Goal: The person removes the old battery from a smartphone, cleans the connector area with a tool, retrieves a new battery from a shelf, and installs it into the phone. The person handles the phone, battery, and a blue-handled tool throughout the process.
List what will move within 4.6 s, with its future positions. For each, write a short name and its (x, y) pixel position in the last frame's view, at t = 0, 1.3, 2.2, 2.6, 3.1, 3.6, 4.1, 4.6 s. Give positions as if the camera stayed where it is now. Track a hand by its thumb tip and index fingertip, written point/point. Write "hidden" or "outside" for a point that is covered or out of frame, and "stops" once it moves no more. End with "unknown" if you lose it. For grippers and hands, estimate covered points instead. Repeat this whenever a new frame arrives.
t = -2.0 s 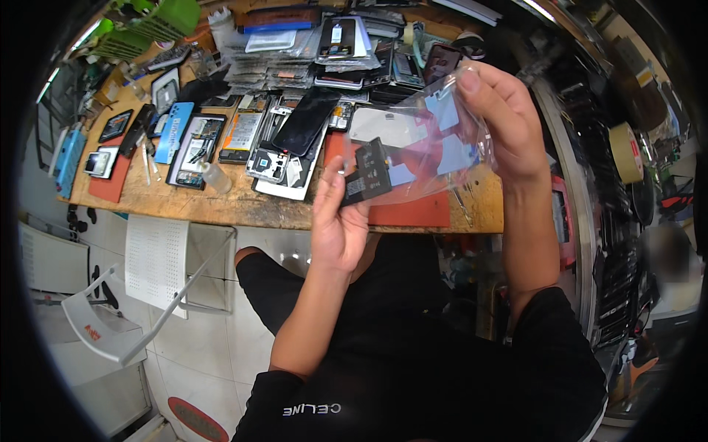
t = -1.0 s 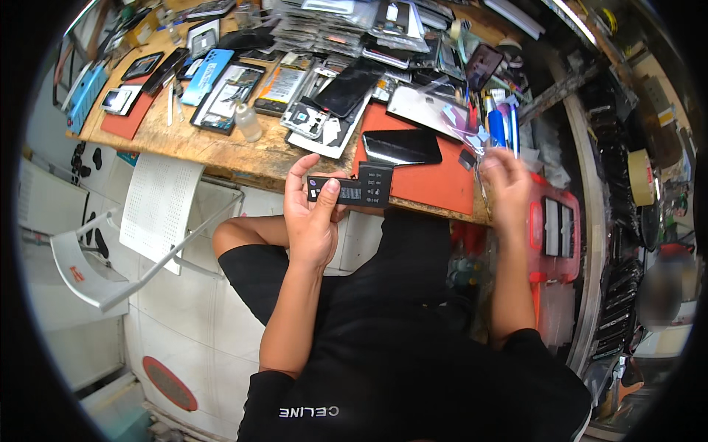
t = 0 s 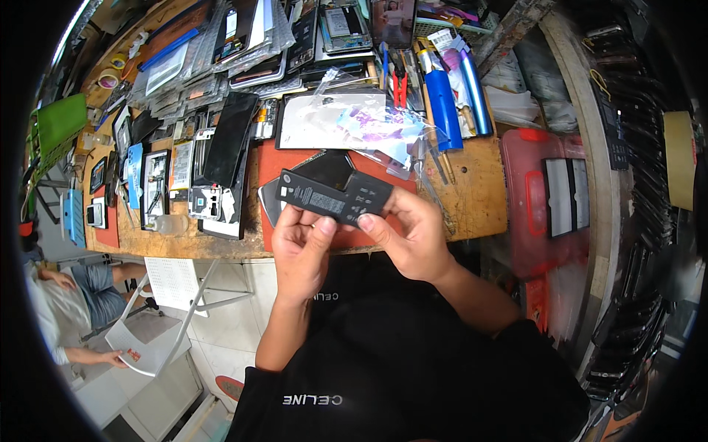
black L-shaped phone battery: (335, 201) (332, 210) (311, 217) (309, 221) (302, 225) (293, 222) (300, 235) (304, 230)
left hand: (328, 220)/(320, 185) (349, 235)/(330, 196) (335, 230)/(318, 202) (339, 235)/(318, 208) (337, 239)/(313, 216) (326, 237)/(309, 214) (336, 244)/(306, 222) (340, 241)/(323, 224)
right hand: (359, 221)/(361, 213) (368, 214)/(365, 211) (355, 230)/(351, 230) (351, 229)/(350, 231) (345, 235)/(346, 237) (340, 239)/(335, 237) (343, 243)/(344, 244) (348, 239)/(346, 240)

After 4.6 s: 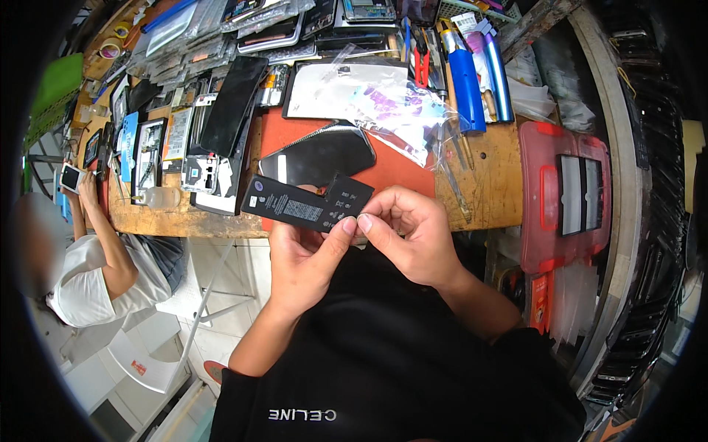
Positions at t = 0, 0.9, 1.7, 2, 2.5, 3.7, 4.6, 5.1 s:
black L-shaped phone battery: (310, 208) (304, 207) (315, 217) (333, 216) (350, 214) (259, 284) (317, 220) (322, 201)
black smartphone with loose screen: (316, 157) (316, 157) (316, 157) (316, 157) (316, 157) (322, 195) stops
left hand: (350, 221)/(332, 201) (347, 225)/(337, 203) (351, 234)/(347, 216) (344, 243)/(347, 221) (361, 233)/(361, 222) (247, 268)/(247, 254) (274, 212)/(273, 199) (290, 202)/(281, 187)
right hand: (359, 220)/(357, 221) (361, 221)/(361, 221) (375, 225)/(372, 219) (359, 224)/(359, 225) (376, 227)/(377, 226) (356, 221)/(336, 168) (344, 182)/(349, 161) (359, 186)/(355, 159)

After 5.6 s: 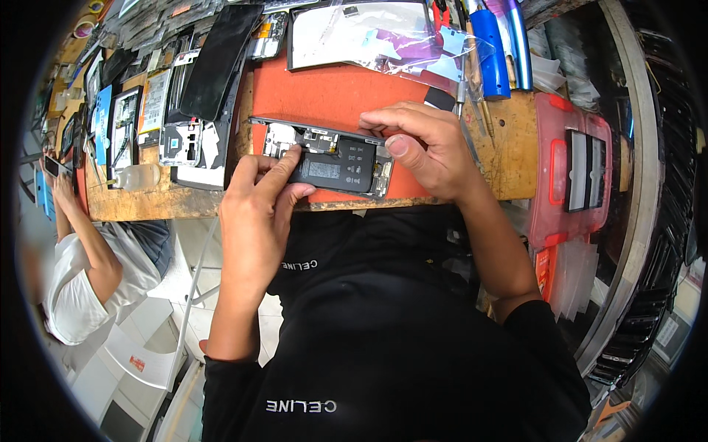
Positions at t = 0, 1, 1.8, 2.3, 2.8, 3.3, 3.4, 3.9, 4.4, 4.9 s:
left hand: (302, 189)/(294, 147) (347, 216)/(344, 170) (327, 194)/(328, 154) (367, 218)/(335, 160) (360, 217)/(362, 177) (332, 214)/(345, 178) (334, 215)/(347, 179) (350, 183)/(363, 162) (353, 180)/(360, 168) (263, 184)/(263, 170)
right hand: (386, 147)/(367, 116) (383, 146)/(365, 114) (373, 152)/(363, 119) (373, 157)/(364, 119) (370, 151)/(363, 119) (365, 153)/(362, 121) (364, 152)/(361, 121) (367, 147)/(361, 117) (367, 150)/(360, 119) (374, 150)/(365, 117)

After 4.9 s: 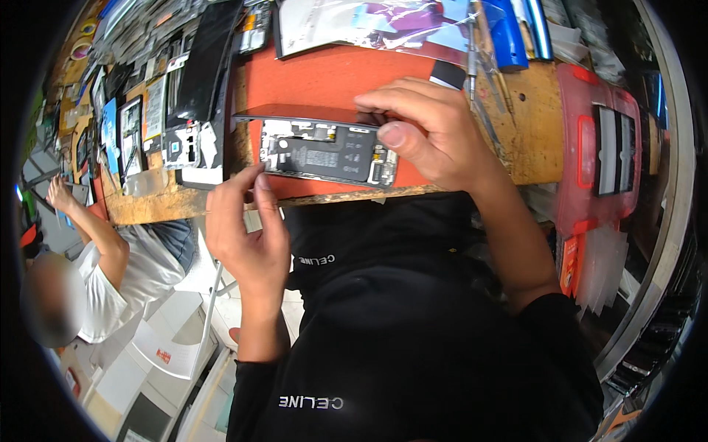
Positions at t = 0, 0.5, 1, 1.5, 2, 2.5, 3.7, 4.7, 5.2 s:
black L-shaped phone battery: (325, 157) (326, 158) (322, 166) (246, 216) (285, 186) (295, 178) (275, 161) (260, 182) (266, 180)
left hand: (265, 179)/(262, 165) (312, 175)/(276, 148) (272, 175)/(245, 147) (201, 221)/(172, 194) (291, 198)/(262, 148) (331, 194)/(304, 145) (288, 156)/(269, 141) (313, 180)/(306, 165) (316, 182)/(314, 174)
right hand: (374, 135)/(365, 99) (370, 147)/(366, 104) (370, 144)/(368, 105) (373, 189)/(362, 130) (344, 177)/(343, 171) (350, 187)/(348, 181) (340, 161)/(340, 160) (332, 173)/(337, 179) (341, 182)/(346, 185)

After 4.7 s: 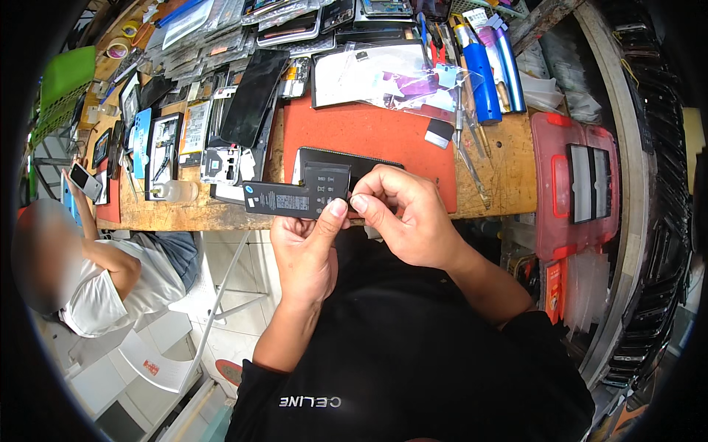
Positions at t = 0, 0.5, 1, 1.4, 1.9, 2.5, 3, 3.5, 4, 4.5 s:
black L-shaped phone battery: (302, 197) (307, 196) (302, 209) (303, 203) (247, 226) (255, 238) (342, 214) (339, 203) (342, 208) (345, 189)
left hand: (337, 203)/(332, 192) (340, 204)/(338, 199) (339, 213)/(335, 202) (323, 209)/(325, 197) (227, 236)/(232, 216) (217, 251)/(217, 230) (310, 216)/(297, 199) (321, 200)/(312, 199) (312, 207)/(293, 213) (311, 198)/(307, 188)
right hand: (354, 198)/(356, 204) (359, 206)/(362, 209) (355, 212)/(360, 214) (388, 178)/(384, 151) (393, 210)/(387, 169) (401, 206)/(385, 163) (402, 177)/(393, 155) (400, 206)/(388, 164) (413, 168)/(396, 151) (405, 158)/(391, 150)

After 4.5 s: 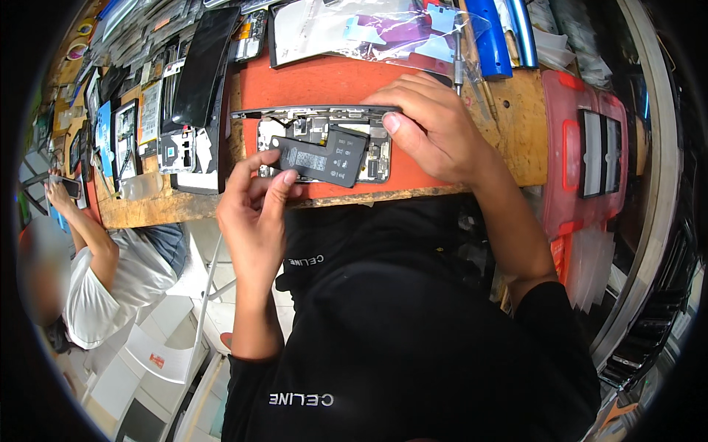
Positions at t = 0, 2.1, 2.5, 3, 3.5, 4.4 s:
black L-shaped phone battery: (321, 159) (327, 159) (329, 154) (329, 153) (331, 155) (335, 160)
black smartphone with loose screen: (323, 146) (328, 151) (324, 149) (328, 148) (331, 144) (333, 127)
left hand: (282, 174)/(276, 162) (321, 200)/(327, 162) (340, 208)/(326, 154) (341, 190)/(324, 139) (346, 198)/(321, 143) (359, 187)/(322, 144)
right hand: (390, 121)/(372, 110) (389, 124)/(371, 113) (384, 122)/(372, 111) (383, 118)/(370, 108) (386, 123)/(370, 109) (388, 135)/(371, 111)

